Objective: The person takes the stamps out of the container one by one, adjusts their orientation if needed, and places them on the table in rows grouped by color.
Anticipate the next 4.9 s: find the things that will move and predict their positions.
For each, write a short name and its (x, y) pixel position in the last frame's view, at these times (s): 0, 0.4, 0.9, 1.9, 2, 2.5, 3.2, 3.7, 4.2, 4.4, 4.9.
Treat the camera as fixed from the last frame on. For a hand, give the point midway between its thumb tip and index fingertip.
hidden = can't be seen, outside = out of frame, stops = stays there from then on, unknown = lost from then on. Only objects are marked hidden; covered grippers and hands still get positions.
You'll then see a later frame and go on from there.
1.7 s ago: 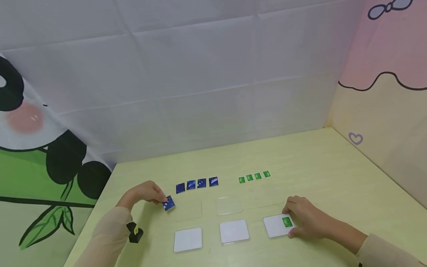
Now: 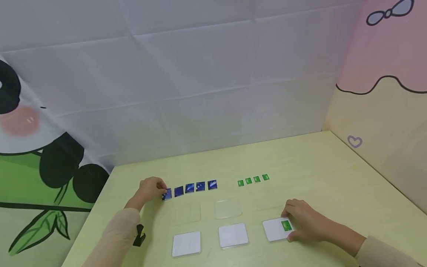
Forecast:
left hand: (161, 190) (161, 190) (162, 192) (167, 202) (167, 202) (171, 205) (179, 207) (185, 209) (192, 209) (196, 209) (208, 212)

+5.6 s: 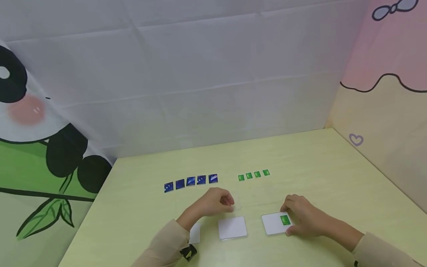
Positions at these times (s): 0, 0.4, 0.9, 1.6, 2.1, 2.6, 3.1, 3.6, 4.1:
left hand: (227, 207) (236, 208) (246, 212) (257, 219) (265, 219) (270, 219) (272, 221) stops

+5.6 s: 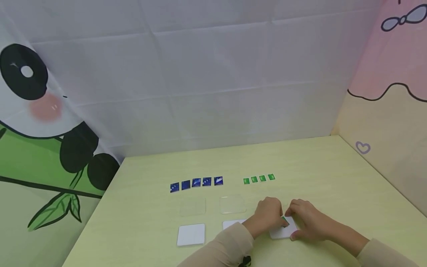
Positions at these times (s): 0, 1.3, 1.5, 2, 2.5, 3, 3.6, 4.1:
green stamp with white border: (284, 220) (277, 224) (274, 222) (267, 221) (260, 218) (257, 215) (253, 212) hidden
left hand: (278, 220) (268, 219) (266, 217) (259, 216) (254, 212) (251, 209) (247, 206) unknown

